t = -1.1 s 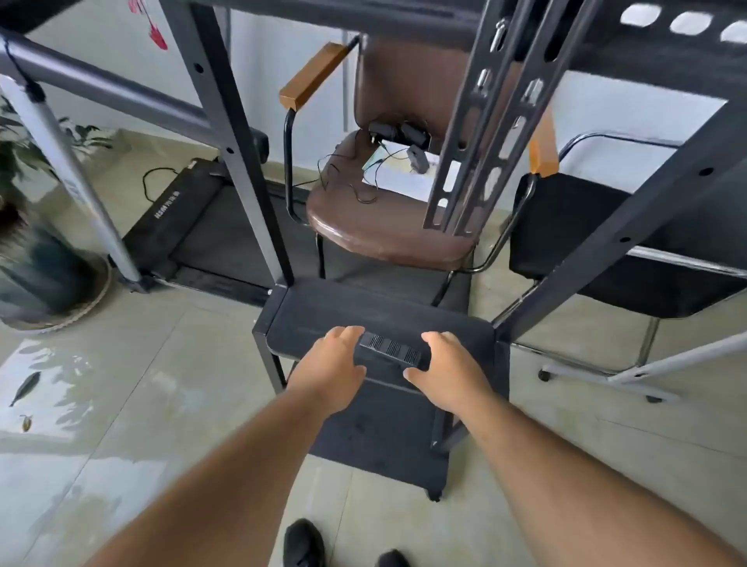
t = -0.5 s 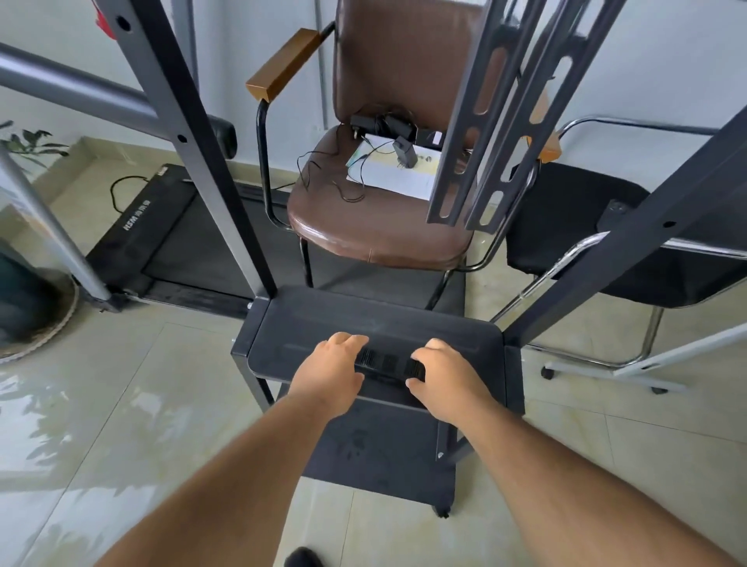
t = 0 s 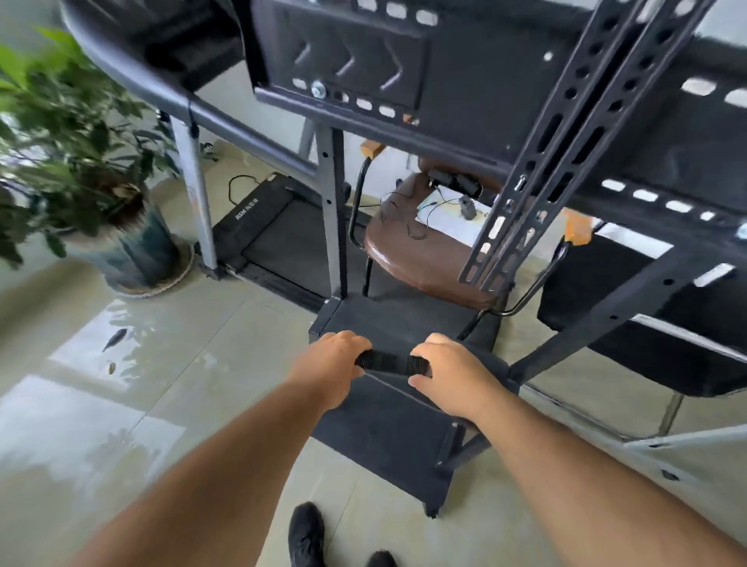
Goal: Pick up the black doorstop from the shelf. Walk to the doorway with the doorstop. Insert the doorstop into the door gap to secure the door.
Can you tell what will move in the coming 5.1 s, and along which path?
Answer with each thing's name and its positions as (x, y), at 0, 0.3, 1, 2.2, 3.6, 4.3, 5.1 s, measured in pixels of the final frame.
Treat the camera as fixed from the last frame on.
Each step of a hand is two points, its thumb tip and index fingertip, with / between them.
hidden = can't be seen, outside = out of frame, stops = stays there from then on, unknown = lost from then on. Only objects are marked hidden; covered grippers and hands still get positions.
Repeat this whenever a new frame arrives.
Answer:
black wedge doorstop: (391, 364) (311, 381) outside hidden hidden outside outside
left hand: (356, 364)/(367, 342) (274, 394)/(284, 380) outside unknown
right hand: (409, 375)/(415, 368) (344, 384)/(347, 378) outside unknown

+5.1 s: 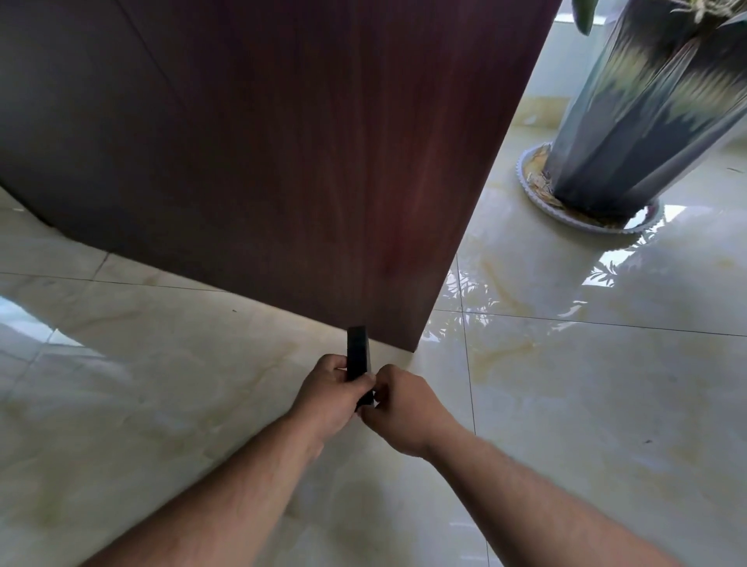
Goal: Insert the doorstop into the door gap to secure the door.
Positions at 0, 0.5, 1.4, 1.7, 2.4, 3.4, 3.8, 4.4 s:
black wedge doorstop: (358, 360) (342, 354) (332, 358) (333, 357) (337, 353) (339, 347) (340, 347) (345, 350)
left hand: (374, 373)/(359, 366) (339, 381)/(337, 362) (326, 377)/(322, 355) (326, 375)/(322, 352) (330, 369)/(326, 359) (328, 361)/(328, 339) (328, 363)/(327, 348) (344, 368)/(335, 355)
right hand: (365, 402)/(377, 392) (446, 290)/(470, 273) (451, 178)/(477, 151) (444, 189)/(472, 161) (427, 240)/(445, 216) stops

